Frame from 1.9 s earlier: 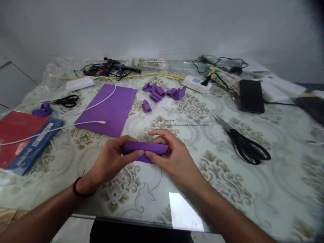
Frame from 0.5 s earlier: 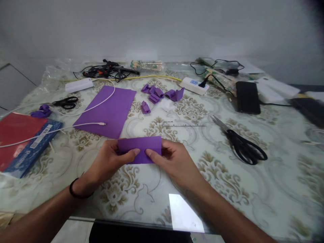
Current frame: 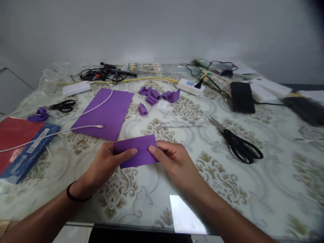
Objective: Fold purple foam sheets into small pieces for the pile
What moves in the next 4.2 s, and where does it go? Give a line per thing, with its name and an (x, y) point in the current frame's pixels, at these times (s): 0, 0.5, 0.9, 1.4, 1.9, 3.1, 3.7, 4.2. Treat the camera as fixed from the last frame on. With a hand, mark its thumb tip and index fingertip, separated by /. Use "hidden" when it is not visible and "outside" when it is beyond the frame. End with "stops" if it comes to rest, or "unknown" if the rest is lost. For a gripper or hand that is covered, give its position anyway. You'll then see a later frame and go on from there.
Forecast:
small folded purple sheet: (137, 151) (140, 152) (142, 157) (149, 152) (145, 155) (143, 157) (145, 154) (150, 150)
left hand: (136, 150)/(137, 151) (139, 153)/(140, 155) (141, 160)/(140, 163) (131, 154)/(126, 160) (142, 158)/(143, 162) (139, 161)/(135, 164) (138, 162)/(136, 160) (130, 148)/(131, 149)
right hand: (148, 146)/(161, 162) (142, 155)/(143, 154) (139, 159)/(141, 162) (149, 153)/(152, 154) (142, 160)/(145, 162) (143, 161)/(145, 163) (145, 160)/(148, 161) (151, 153)/(153, 154)

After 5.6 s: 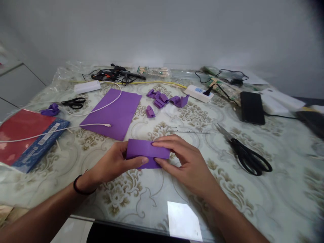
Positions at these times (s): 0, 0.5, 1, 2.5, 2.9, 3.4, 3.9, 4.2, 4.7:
small folded purple sheet: (148, 153) (153, 170) (150, 169) (146, 185) (146, 178) (148, 181) (153, 176) (148, 181) (142, 155)
left hand: (147, 159)/(143, 159) (144, 150)/(145, 155) (144, 150)/(143, 150) (147, 161)/(149, 166) (144, 157)/(145, 163) (140, 164)/(143, 167) (143, 157)/(148, 151) (146, 158)/(148, 163) (132, 134)/(132, 139)
right hand: (157, 156)/(149, 146) (159, 149)/(164, 164) (159, 151)/(159, 158) (156, 164)/(154, 167) (161, 158)/(160, 158) (157, 164)/(155, 169) (163, 159)/(162, 163) (160, 163)/(160, 168) (168, 155)/(161, 144)

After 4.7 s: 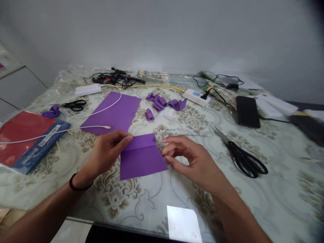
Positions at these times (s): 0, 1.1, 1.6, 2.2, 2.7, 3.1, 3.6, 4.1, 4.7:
small folded purple sheet: (142, 157) (147, 157) (147, 157) (145, 172) (149, 162) (148, 162) (148, 163) (147, 166) (145, 160)
left hand: (132, 137)/(132, 141) (149, 167)/(151, 154) (145, 159)/(137, 146) (145, 161)/(148, 160) (145, 159)/(144, 142) (144, 157)/(146, 149) (144, 158)/(145, 152) (145, 160)/(145, 155) (142, 156)/(140, 152)
right hand: (167, 157)/(160, 146) (148, 166)/(155, 170) (145, 159)/(144, 155) (144, 168)/(144, 171) (151, 160)/(148, 150) (151, 160)/(147, 148) (151, 158)/(146, 150) (150, 159)/(144, 150) (158, 153)/(153, 146)

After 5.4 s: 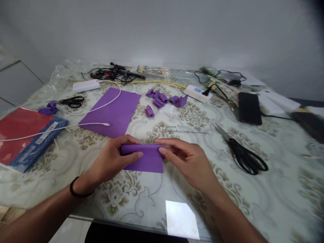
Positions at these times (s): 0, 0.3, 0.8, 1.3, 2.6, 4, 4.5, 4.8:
small folded purple sheet: (145, 158) (145, 159) (145, 164) (139, 164) (141, 150) (141, 152) (142, 155) (143, 160)
left hand: (142, 154)/(140, 150) (144, 152)/(141, 148) (144, 158)/(143, 142) (147, 157)/(147, 161) (146, 154)/(142, 161) (145, 155)/(144, 161) (147, 155)/(146, 160) (148, 160)/(150, 162)
right hand: (158, 151)/(153, 143) (155, 152)/(150, 144) (149, 158)/(149, 155) (146, 156)/(146, 160) (141, 161)/(148, 166) (147, 154)/(152, 163) (148, 152)/(155, 163) (151, 150)/(155, 162)

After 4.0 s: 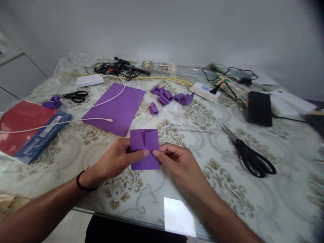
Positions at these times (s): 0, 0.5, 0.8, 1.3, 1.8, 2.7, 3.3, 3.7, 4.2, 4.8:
small folded purple sheet: (145, 148) (146, 152) (147, 157) (149, 164) (146, 153) (140, 145) (148, 161) (152, 162) (150, 171) (145, 161)
left hand: (149, 152)/(148, 158) (151, 152)/(149, 158) (152, 157)/(154, 160) (154, 162)/(152, 166) (151, 153)/(150, 157) (145, 145)/(144, 146) (150, 151)/(146, 147) (149, 159)/(148, 159) (150, 158)/(151, 163) (145, 148)/(145, 154)
right hand: (151, 151)/(156, 160) (152, 150)/(159, 160) (155, 148)/(159, 160) (160, 143)/(168, 163) (153, 147)/(158, 163) (152, 149)/(152, 156) (155, 152)/(154, 161) (156, 154)/(155, 159) (153, 157)/(153, 162) (174, 150)/(175, 154)

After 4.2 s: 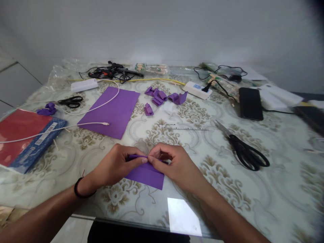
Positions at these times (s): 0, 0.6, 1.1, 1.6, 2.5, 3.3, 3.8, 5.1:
small folded purple sheet: (146, 172) (141, 163) (146, 171) (138, 166) (149, 176) (137, 165) (145, 172) (144, 169)
left hand: (146, 159)/(147, 164) (140, 150)/(140, 156) (146, 159)/(148, 164) (139, 152)/(138, 158) (139, 162)/(135, 171) (130, 146)/(122, 162) (143, 159)/(143, 167) (135, 155)/(140, 157)
right hand: (149, 158)/(149, 163) (168, 149)/(169, 154) (150, 159)/(149, 162) (162, 156)/(166, 161) (151, 161)/(151, 166) (164, 151)/(166, 155) (152, 158)/(151, 164) (155, 152)/(153, 152)

